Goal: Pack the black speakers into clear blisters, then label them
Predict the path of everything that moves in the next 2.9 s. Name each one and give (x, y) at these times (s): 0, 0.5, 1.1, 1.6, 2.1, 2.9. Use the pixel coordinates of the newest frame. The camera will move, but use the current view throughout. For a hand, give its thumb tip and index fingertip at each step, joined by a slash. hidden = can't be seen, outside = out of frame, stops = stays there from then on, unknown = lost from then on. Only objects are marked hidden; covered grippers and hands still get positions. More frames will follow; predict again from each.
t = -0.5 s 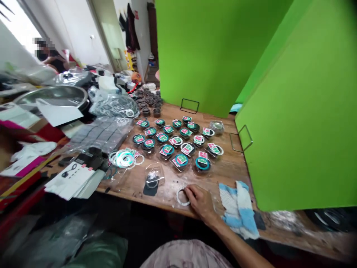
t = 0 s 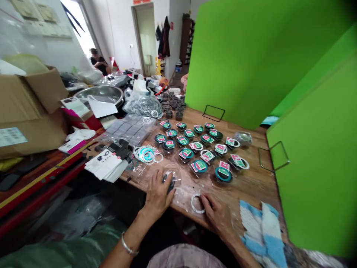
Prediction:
white plastic ring: (198, 203) (197, 203) (254, 180) stops
clear plastic blister: (171, 180) (167, 181) (175, 184) (175, 178) (175, 178) (219, 202)
clear plastic blister: (139, 172) (139, 172) (139, 172) (139, 172) (139, 172) (171, 178)
left hand: (170, 187)/(170, 177) (170, 186)/(169, 181) (179, 191)/(173, 172) (148, 178)/(148, 168) (147, 176)/(146, 177) (173, 185)/(175, 179)
right hand: (203, 196)/(200, 198) (204, 195)/(201, 199) (261, 208)/(267, 196) unknown

